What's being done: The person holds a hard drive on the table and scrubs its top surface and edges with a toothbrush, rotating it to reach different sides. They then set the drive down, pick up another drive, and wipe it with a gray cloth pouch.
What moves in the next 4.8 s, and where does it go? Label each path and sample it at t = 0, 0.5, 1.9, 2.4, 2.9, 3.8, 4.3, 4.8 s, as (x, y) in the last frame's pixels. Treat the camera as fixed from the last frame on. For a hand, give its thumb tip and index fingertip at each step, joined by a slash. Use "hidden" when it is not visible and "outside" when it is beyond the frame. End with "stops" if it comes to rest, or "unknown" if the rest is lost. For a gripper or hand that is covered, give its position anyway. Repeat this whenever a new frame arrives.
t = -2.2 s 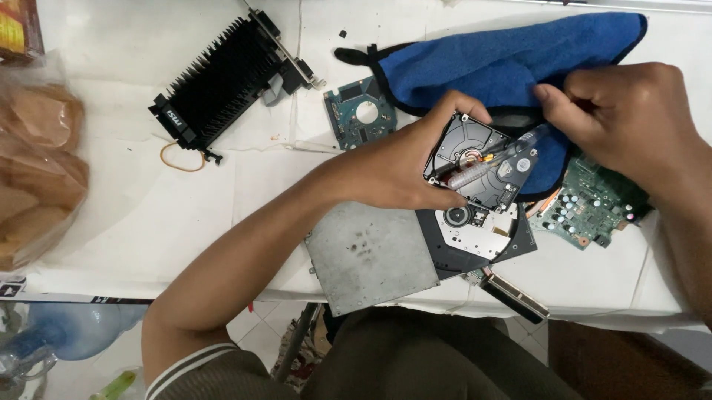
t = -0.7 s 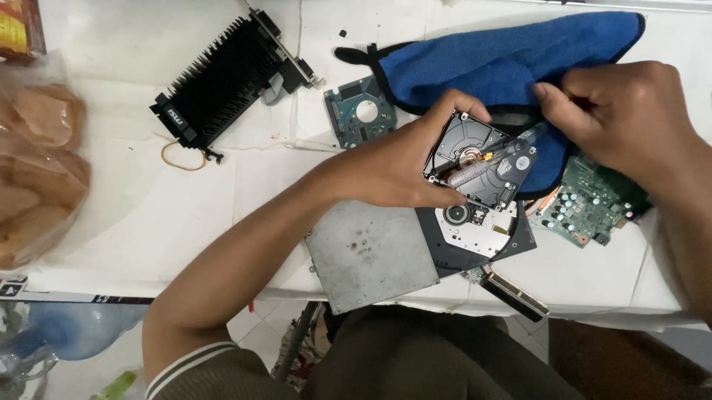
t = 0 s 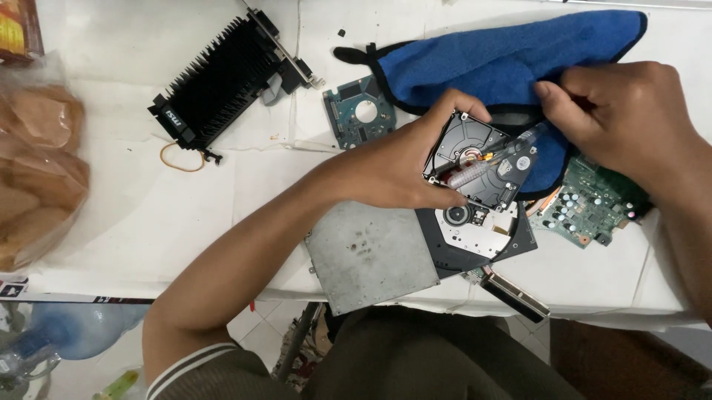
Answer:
clear plastic toothbrush: (514, 147) (515, 146) (515, 147) (515, 146) (515, 146) (517, 146) (516, 146) (527, 138)
right hand: (542, 90)/(591, 123) (543, 89)/(595, 122) (546, 88)/(585, 121) (547, 88)/(586, 123) (548, 85)/(589, 121) (548, 86)/(588, 119) (546, 85)/(592, 121) (554, 70)/(597, 115)

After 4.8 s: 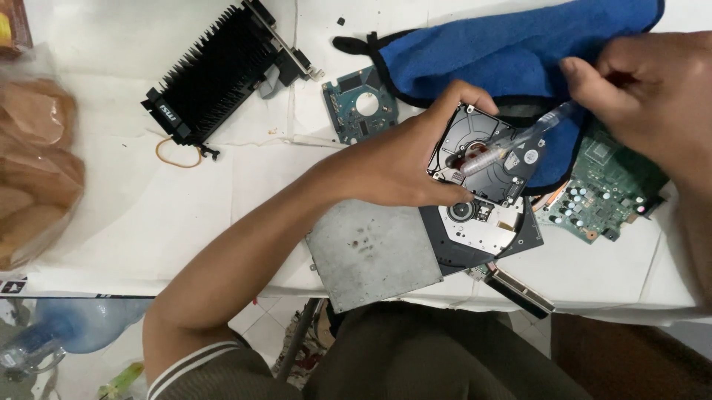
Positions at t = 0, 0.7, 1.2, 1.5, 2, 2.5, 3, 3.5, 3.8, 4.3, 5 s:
clear plastic toothbrush: (534, 130) (541, 116) (526, 134) (523, 135) (524, 134) (531, 126) (524, 137) (526, 134) (522, 139) stops
right hand: (564, 58)/(608, 106) (577, 46)/(617, 95) (552, 67)/(598, 107) (550, 71)/(592, 106) (551, 68)/(594, 102) (560, 57)/(602, 99) (549, 71)/(606, 109) (552, 68)/(599, 104) (549, 71)/(601, 110) stops

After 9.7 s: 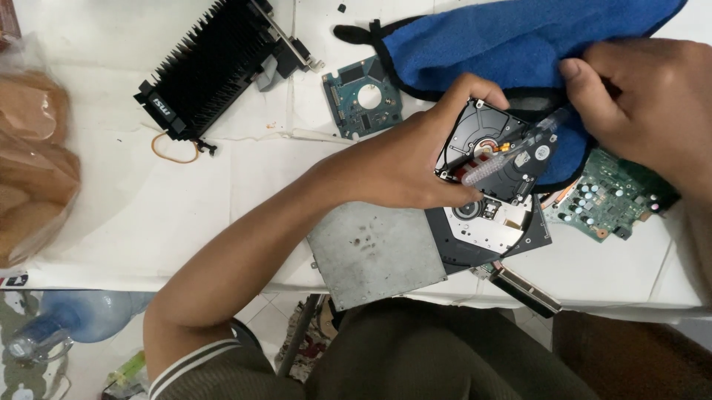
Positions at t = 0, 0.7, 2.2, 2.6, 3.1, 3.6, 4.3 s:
clear plastic toothbrush: (533, 136) (534, 136) (535, 137) (537, 137) (538, 135) (555, 108) (546, 109)
right hand: (569, 64)/(610, 104) (570, 64)/(611, 105) (570, 63)/(616, 104) (570, 60)/(625, 102) (568, 68)/(607, 99) (607, 45)/(622, 56) (591, 39)/(625, 84)

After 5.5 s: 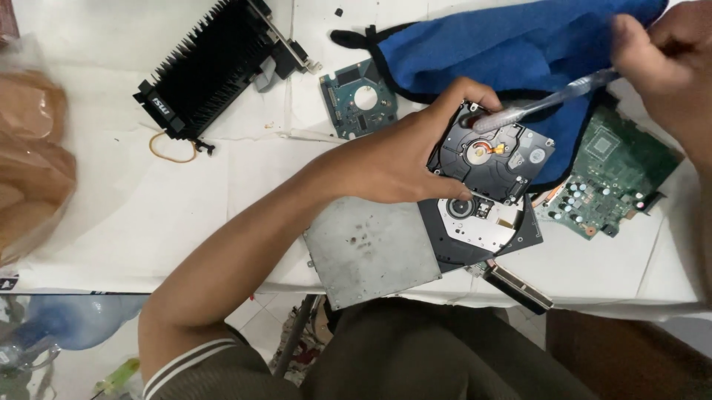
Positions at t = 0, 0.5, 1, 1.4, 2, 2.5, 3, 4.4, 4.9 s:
clear plastic toothbrush: (558, 96) (532, 119) (543, 103) (530, 117) (540, 116) (579, 90) (565, 97) (556, 106) (526, 135)
left hand: (469, 197)/(493, 113) (471, 198)/(494, 113) (471, 196)/(493, 113) (468, 198)/(493, 114) (473, 196)/(496, 112) (473, 196)/(494, 116) (471, 197)/(495, 114) (477, 192)/(503, 97) (461, 191)/(500, 111)
right hand: (607, 22)/(641, 67) (568, 55)/(608, 106) (589, 36)/(630, 97) (568, 53)/(604, 105) (580, 47)/(625, 96) (636, 48)/(637, 26) (612, 28)/(634, 68) (608, 50)/(638, 65) (558, 80)/(600, 102)

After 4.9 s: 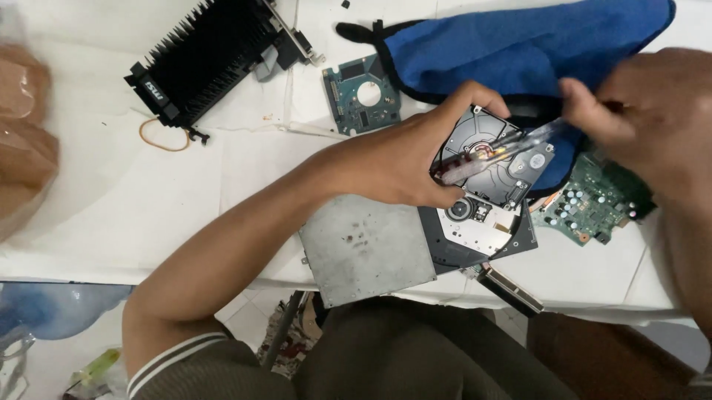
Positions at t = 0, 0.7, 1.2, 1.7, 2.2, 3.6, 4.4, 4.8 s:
clear plastic toothbrush: (522, 143) (550, 138) (549, 138) (570, 118) (532, 148) (540, 132) (533, 134) (530, 136)
left hand: (458, 196)/(501, 120) (458, 200)/(499, 121) (455, 201)/(497, 122) (465, 203)/(497, 121) (470, 205)/(500, 120) stops
right hand: (556, 91)/(595, 115) (591, 74)/(623, 101) (596, 66)/(632, 102) (619, 36)/(652, 78) (563, 88)/(602, 115) (578, 70)/(631, 106) (571, 76)/(616, 108) (565, 80)/(608, 110)

